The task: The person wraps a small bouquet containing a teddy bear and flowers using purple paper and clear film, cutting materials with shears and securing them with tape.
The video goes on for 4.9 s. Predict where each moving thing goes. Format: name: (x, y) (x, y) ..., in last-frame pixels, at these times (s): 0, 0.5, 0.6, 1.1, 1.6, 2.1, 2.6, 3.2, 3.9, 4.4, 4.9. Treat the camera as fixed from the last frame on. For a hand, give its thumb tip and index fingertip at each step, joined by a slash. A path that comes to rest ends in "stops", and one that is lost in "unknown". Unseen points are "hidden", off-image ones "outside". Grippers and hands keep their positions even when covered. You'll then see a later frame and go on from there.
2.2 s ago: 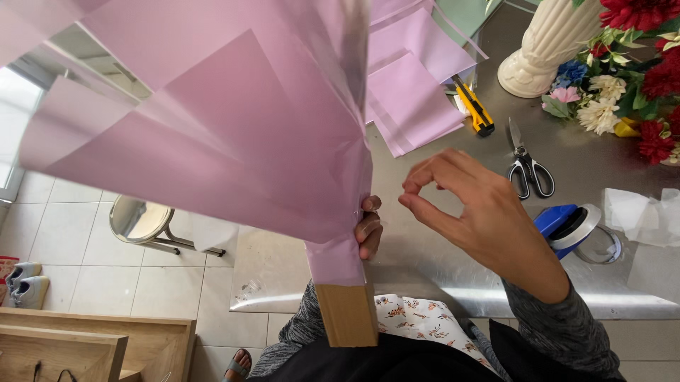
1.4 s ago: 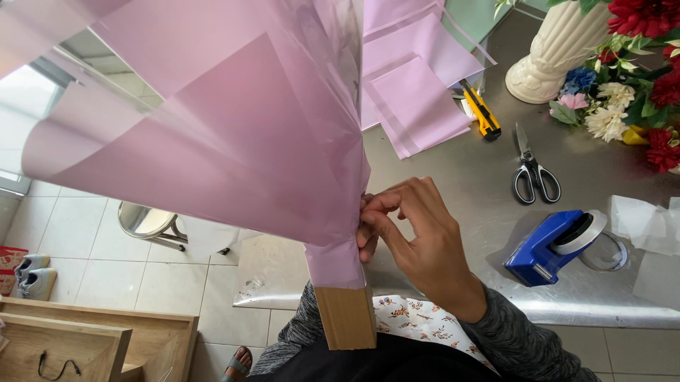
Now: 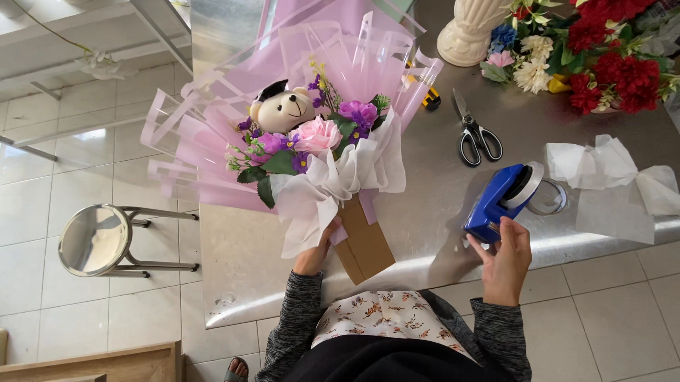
teddy bear flower bouquet in pink wrap: (313, 149) (310, 142) (308, 137) (304, 122) (293, 119) (294, 135) (331, 165) (328, 152) (255, 217) (257, 186) (247, 193)
left hand: (340, 216)/(326, 202) (338, 215)/(334, 210) (334, 210)/(335, 197) (326, 194)/(321, 180) (313, 191)/(308, 179) (297, 217)/(294, 206) (289, 232)/(286, 221) (291, 234)/(285, 223) (280, 254)/(283, 255) (277, 218)/(276, 225) (273, 245)/(244, 252)
right hand: (507, 220)/(504, 219) (482, 243)/(489, 249) (486, 254)/(487, 257) (379, 198)/(387, 161) (354, 177)/(379, 156) (359, 171)/(383, 150) (346, 186)/(365, 161) (303, 217)/(318, 188) (370, 161)/(366, 150) (365, 132)/(359, 122) (361, 124)/(362, 125)

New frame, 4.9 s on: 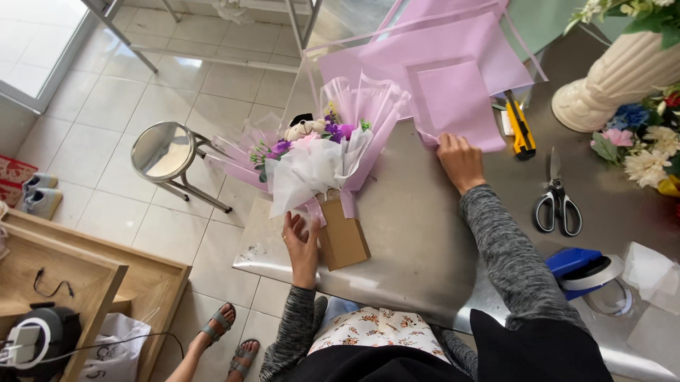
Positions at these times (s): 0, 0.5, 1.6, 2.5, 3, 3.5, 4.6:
small pink wrapping sheet: (457, 106) (458, 211) (427, 208) (413, 206) stops
large pink wrapping sheet with clear border: (414, 58) (414, 58) (414, 58) (414, 58) (414, 58) (414, 58) (429, 48)
left hand: (319, 219)/(288, 214) (411, 241)/(393, 225) (383, 252)/(368, 221) (392, 241)/(399, 215) (392, 241)/(392, 216) stops
right hand: (444, 143)/(444, 144) (409, 242)/(414, 234) (421, 270)/(400, 248) (399, 235)/(398, 208) (408, 120)/(408, 101) (405, 106)/(403, 103) (396, 97)/(399, 96)

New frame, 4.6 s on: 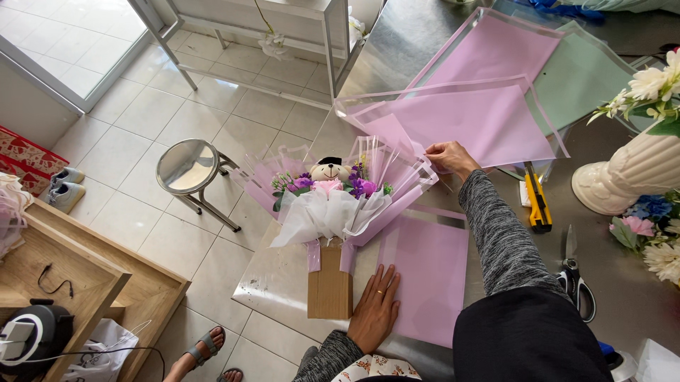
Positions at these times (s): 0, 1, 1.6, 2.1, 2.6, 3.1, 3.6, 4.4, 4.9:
large pink wrapping sheet with clear border: (457, 125) (461, 125) (460, 128) (493, 52) (477, 148) (454, 283) (440, 342) (438, 283) (438, 283)
blue tape dispenser: (613, 359) (613, 359) (613, 359) (613, 359) (613, 359) (613, 359) (613, 359) outside (588, 375)
left hand: (397, 300)/(399, 274) (359, 137)/(392, 111) (365, 149)/(391, 134) (360, 143)/(381, 135) (391, 135)/(398, 99) (398, 304)/(380, 217) (365, 349)/(368, 334) (389, 287)/(376, 258) (384, 301)/(360, 274)
right hand: (419, 157)/(422, 156) (415, 157)/(414, 151) (434, 127)/(439, 128) (547, 33)/(538, 33) unknown

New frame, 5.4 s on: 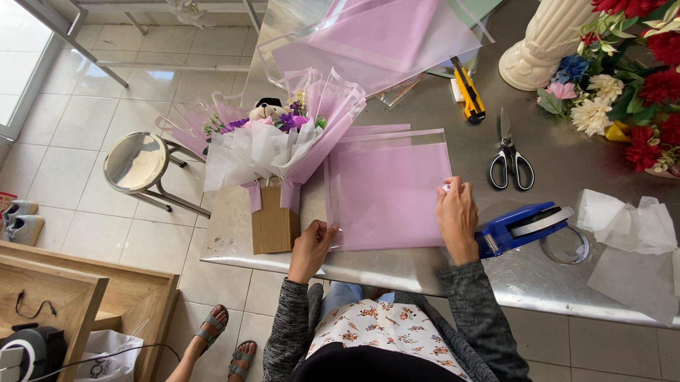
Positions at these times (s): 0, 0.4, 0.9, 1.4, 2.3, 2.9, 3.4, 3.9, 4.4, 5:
black and white scissors: (509, 155) (509, 155) (509, 155) (509, 155) (509, 155) (501, 148) (503, 176) (443, 317) (450, 282) (447, 285)
large pink wrapping sheet with clear border: (388, 193) (394, 196) (403, 195) (396, 191) (405, 186) (401, 189) (406, 174) (415, 174) (417, 178) (418, 183)
left hand: (335, 227)/(330, 236) (336, 224)/(332, 238) (349, 239)/(376, 235) (386, 238)/(394, 242) (399, 229)/(409, 233) (399, 235)/(405, 242) (415, 211)/(427, 217) (429, 219)/(441, 227) (434, 222)/(436, 231) (435, 228)/(436, 235)
right hand: (442, 193)/(447, 187) (412, 246)/(400, 242) (432, 220)/(440, 216) (471, 218)/(475, 214) (437, 219)/(444, 212) (503, 166)/(505, 166) (499, 189)/(494, 191) (467, 340)/(416, 334) (473, 298)/(424, 289) (470, 300)/(423, 289)

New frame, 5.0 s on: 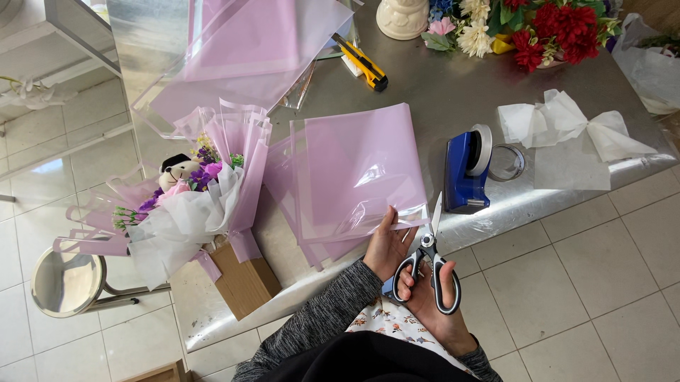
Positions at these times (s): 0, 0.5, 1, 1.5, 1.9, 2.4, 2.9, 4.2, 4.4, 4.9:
black and white scissors: (427, 260) (422, 255) (420, 241) (415, 206) (414, 163) (408, 113) stops
large pink wrapping sheet with clear border: (358, 173) (358, 174) (355, 177) (355, 177) (352, 185) (348, 196) (351, 198) (353, 211) (352, 209) (328, 200)
left hand: (393, 207)/(396, 212) (392, 209)/(397, 208) (390, 211)/(407, 219) (389, 216)/(404, 218) (381, 231)/(392, 222) (368, 238)/(371, 240) (358, 239)/(377, 232) (294, 257)/(294, 238) (294, 258)/(295, 238) (323, 263)/(315, 233)
right hand: (452, 261)/(409, 271) (439, 260)/(406, 272) (434, 243)/(406, 260) (427, 200)/(403, 218) (420, 151)/(404, 174) (409, 132)/(426, 120) (389, 212)/(399, 222) (407, 215)/(415, 199) (404, 218)/(418, 197) (317, 229)/(322, 199)

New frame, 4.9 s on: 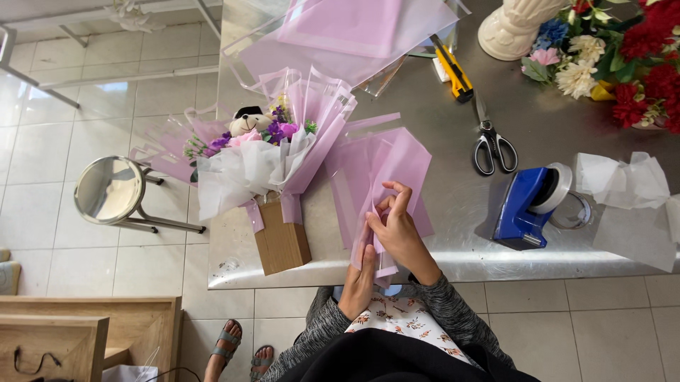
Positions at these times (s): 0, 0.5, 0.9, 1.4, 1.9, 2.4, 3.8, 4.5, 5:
black and white scissors: (490, 138) (490, 138) (490, 138) (490, 138) (488, 137) (438, 282) (436, 248) (435, 243) (439, 236)
large pink wrapping sheet with clear border: (391, 191) (387, 199) (394, 193) (391, 187) (374, 160) (383, 146) (389, 157) (389, 162) (391, 163)
left hand: (371, 247)/(368, 218) (355, 238)/(359, 225) (362, 226)/(367, 220) (374, 222)/(385, 216) (370, 200)/(381, 193) (378, 186)/(384, 184) (385, 194)/(399, 194) (388, 199)/(406, 199) (390, 200)/(414, 198)
right hand: (369, 215)/(383, 188) (399, 208)/(413, 196) (394, 215)/(412, 203) (394, 206)/(414, 189) (479, 158)/(499, 155) (468, 298)/(418, 304) (456, 253)/(419, 266) (453, 251)/(418, 263) (456, 240)/(423, 255)

